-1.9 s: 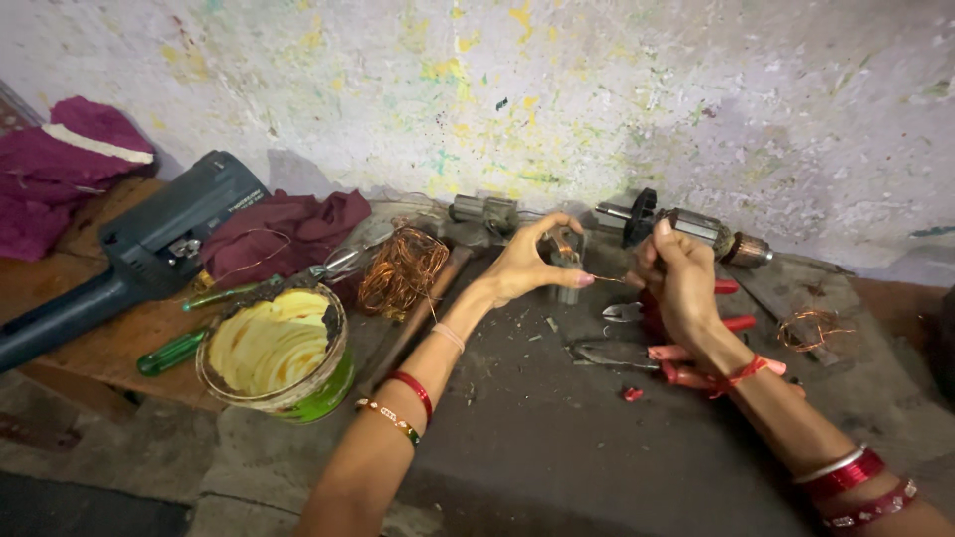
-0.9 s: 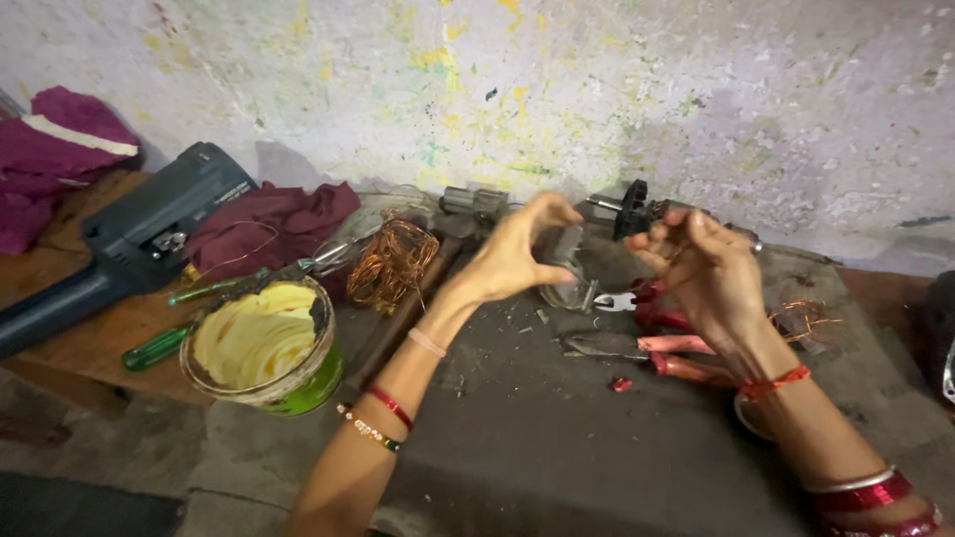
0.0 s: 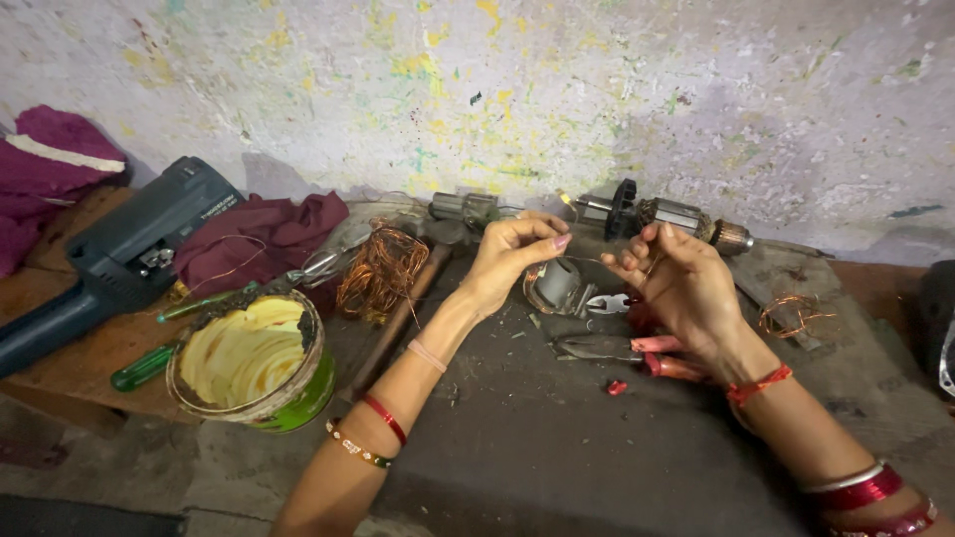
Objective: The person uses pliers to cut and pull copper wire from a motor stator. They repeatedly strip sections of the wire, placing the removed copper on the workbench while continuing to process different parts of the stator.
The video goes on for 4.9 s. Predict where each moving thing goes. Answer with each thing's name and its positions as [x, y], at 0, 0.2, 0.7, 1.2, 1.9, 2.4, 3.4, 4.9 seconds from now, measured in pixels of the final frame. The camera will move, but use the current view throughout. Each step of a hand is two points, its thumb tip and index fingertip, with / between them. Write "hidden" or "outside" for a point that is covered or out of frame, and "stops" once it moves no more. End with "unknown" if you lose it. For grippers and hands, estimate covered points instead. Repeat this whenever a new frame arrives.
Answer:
curved metal stator half with copper winding: [557, 285] [556, 287] [556, 289] [546, 266] [538, 266] [535, 268] [524, 290] [549, 311]
thin copper wire strand: [597, 261] [593, 263] hidden hidden [541, 324] [555, 311] [577, 292] [595, 276]
left hand: [559, 245]/[562, 246] [566, 242]/[564, 238] [583, 235]/[582, 251] [574, 223]/[571, 231] [547, 224]/[535, 234] [543, 214]/[537, 231] [544, 228]/[539, 243] [574, 265]/[538, 243]
right hand: [666, 224]/[649, 239] [666, 226]/[647, 242] [671, 228]/[653, 257] [624, 255]/[608, 291] [534, 408]/[552, 422] [622, 334]/[626, 335] [606, 278]/[628, 274] [613, 261]/[637, 285]

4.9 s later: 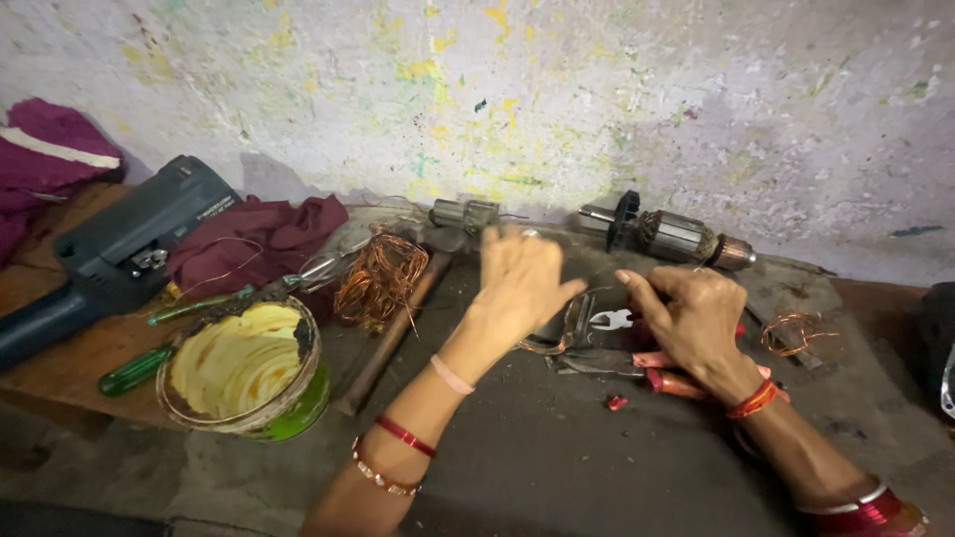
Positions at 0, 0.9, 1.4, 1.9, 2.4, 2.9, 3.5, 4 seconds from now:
curved metal stator half with copper winding: [557, 324] [569, 318] [576, 316] [577, 274] [575, 262] [568, 256] [530, 214] [535, 245]
thin copper wire strand: [604, 289] hidden hidden hidden hidden [597, 303] [647, 227] [651, 281]
left hand: [583, 277]/[546, 254] [602, 292]/[548, 278] [608, 319]/[557, 243] [559, 301]/[571, 245] [557, 249]/[556, 210] [556, 213]/[553, 187] [508, 171]/[509, 150] [539, 191]/[546, 176]
right hand: [623, 276]/[648, 300] [629, 272]/[654, 304] [632, 273]/[654, 305] [609, 292]/[651, 320] [612, 294]/[650, 327] [615, 309]/[654, 340] [741, 222]/[748, 271] [747, 230]/[775, 217]

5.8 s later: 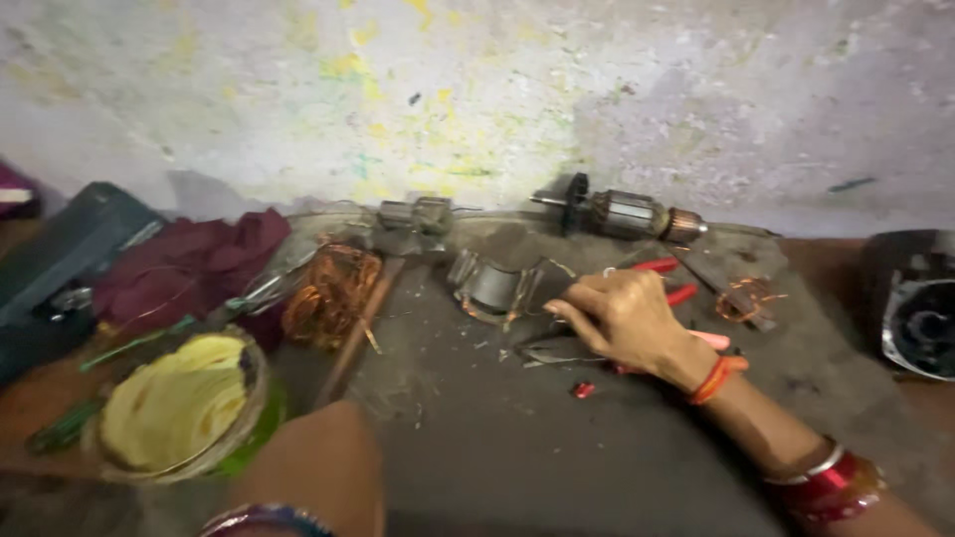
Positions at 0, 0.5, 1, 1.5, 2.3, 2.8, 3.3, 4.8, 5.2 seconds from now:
curved metal stator half with copper winding: [495, 288] [495, 288] [495, 288] [495, 288] [515, 258] [520, 258] [524, 264] [533, 248] [538, 240]
thin copper wire strand: hidden hidden hidden hidden [545, 293] [575, 265] hidden hidden hidden
right hand: [552, 306]/[575, 308] [554, 302]/[577, 305] [555, 304]/[579, 307] [547, 313]/[560, 303] [557, 297]/[558, 289] [626, 258]/[614, 249] [569, 299]/[573, 280] [550, 296]/[569, 294] [546, 273]/[539, 301]

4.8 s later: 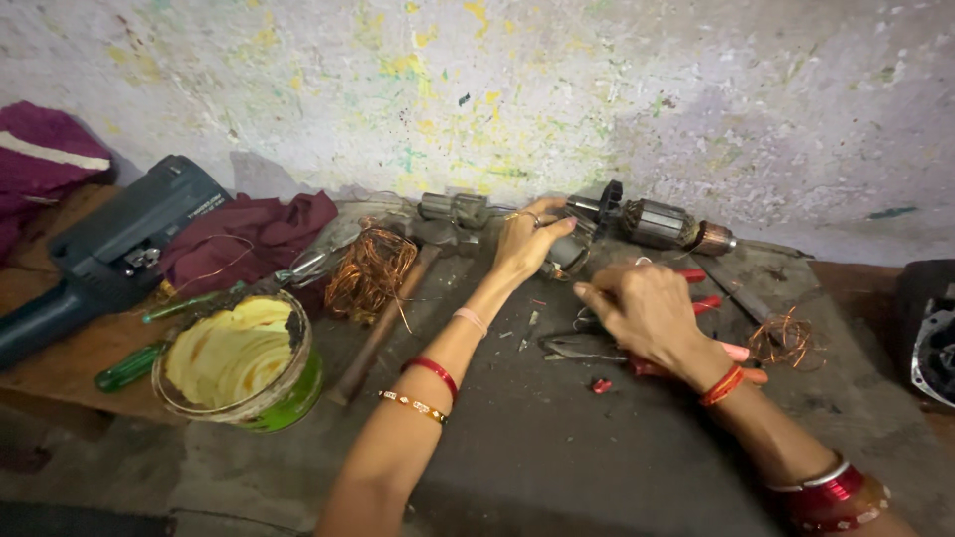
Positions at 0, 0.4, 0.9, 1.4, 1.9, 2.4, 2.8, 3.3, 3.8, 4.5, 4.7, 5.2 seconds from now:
left hand: [571, 224]/[562, 202] [574, 232]/[576, 211] [560, 243]/[575, 211] [565, 239]/[571, 206] [573, 258]/[561, 228] [596, 256]/[592, 251] [579, 235]/[583, 227] [564, 300]/[562, 226] [553, 272]/[543, 194] [552, 269]/[537, 238] [582, 308]/[579, 283] [601, 303]/[597, 253]
right hand: [582, 292]/[600, 293] [581, 268]/[571, 295] [594, 257]/[609, 303] [589, 268]/[596, 311] [627, 245]/[625, 289] [599, 275]/[592, 295] [621, 249]/[606, 274] [617, 256]/[627, 255] [621, 251]/[612, 261] [602, 235]/[618, 246] [602, 239]/[612, 256] [611, 241]/[620, 256]

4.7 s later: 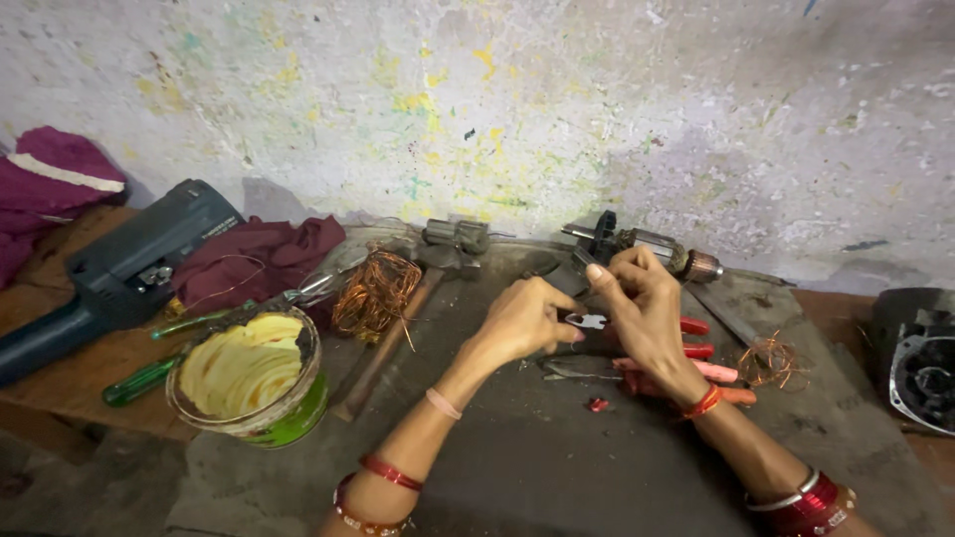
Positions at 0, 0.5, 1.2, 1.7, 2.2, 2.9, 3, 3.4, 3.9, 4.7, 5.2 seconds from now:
curved metal stator half with copper winding: [564, 277] [563, 279] [562, 281] [545, 285] [544, 292] [584, 276] [582, 269] [570, 278] [535, 270] [527, 275] [522, 283]
thin copper wire strand: hidden hidden hidden hidden hidden hidden hidden hidden hidden [576, 300] [555, 307]
left hand: [576, 336]/[574, 311] [594, 331]/[590, 283] [533, 270]/[528, 288] [536, 289]/[516, 255] [529, 272]/[520, 259] [540, 234]/[551, 241] [538, 233]/[553, 242] [553, 229]/[552, 229] [519, 230]/[514, 233] [513, 226]/[504, 223] [508, 223]/[507, 226]
right hand: [595, 270]/[605, 287] [603, 272]/[612, 286] [614, 258]/[613, 281] [585, 277]/[587, 289] [592, 262]/[571, 280] [654, 238]/[625, 255] [657, 236]/[627, 252] [638, 240]/[614, 264] [615, 252]/[603, 288] [609, 270]/[613, 275] [567, 312]/[566, 273]

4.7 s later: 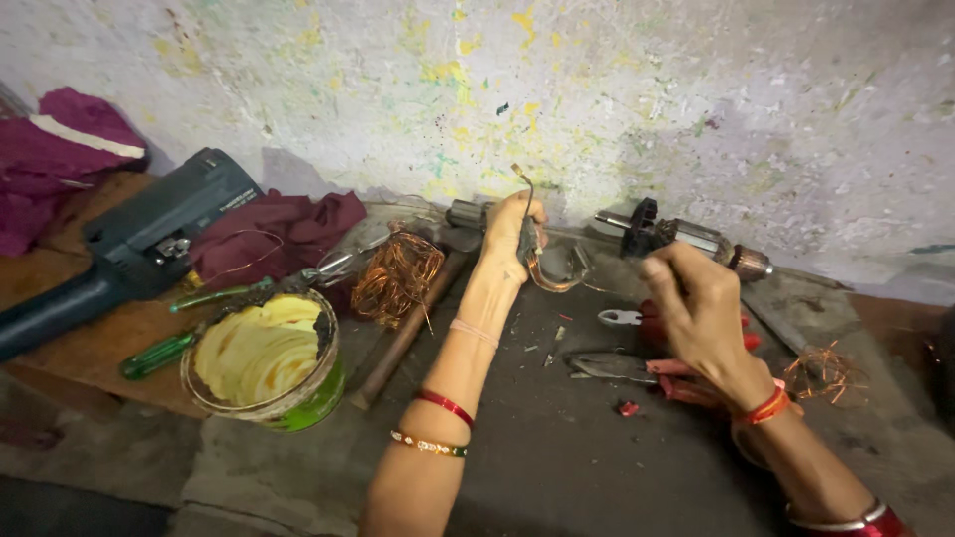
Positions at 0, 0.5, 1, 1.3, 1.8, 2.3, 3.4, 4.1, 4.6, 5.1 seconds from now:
curved metal stator half with copper winding: [554, 263] [547, 270] [559, 269] [562, 276] [588, 283] [595, 296] [602, 281] [603, 262] [602, 266] [568, 255]
thin copper wire strand: [609, 292] [586, 300] hidden hidden hidden hidden hidden hidden hidden [591, 293]
left hand: [541, 209]/[531, 206] [536, 206]/[534, 209] [539, 206]/[532, 211] [550, 208]/[549, 212] [554, 176]/[573, 190] [632, 254]/[608, 212] [603, 235]/[594, 245] [593, 226]/[585, 232] [585, 227]/[594, 256] [552, 215]/[567, 228]
right hand: [648, 263]/[651, 267] [598, 306]/[600, 264] [614, 304]/[597, 279] [600, 308]/[594, 284] [606, 288]/[607, 286] [620, 270]/[605, 283] [615, 267]/[601, 276] [604, 278]/[601, 284] [596, 300]/[602, 305] [604, 309]/[622, 316]

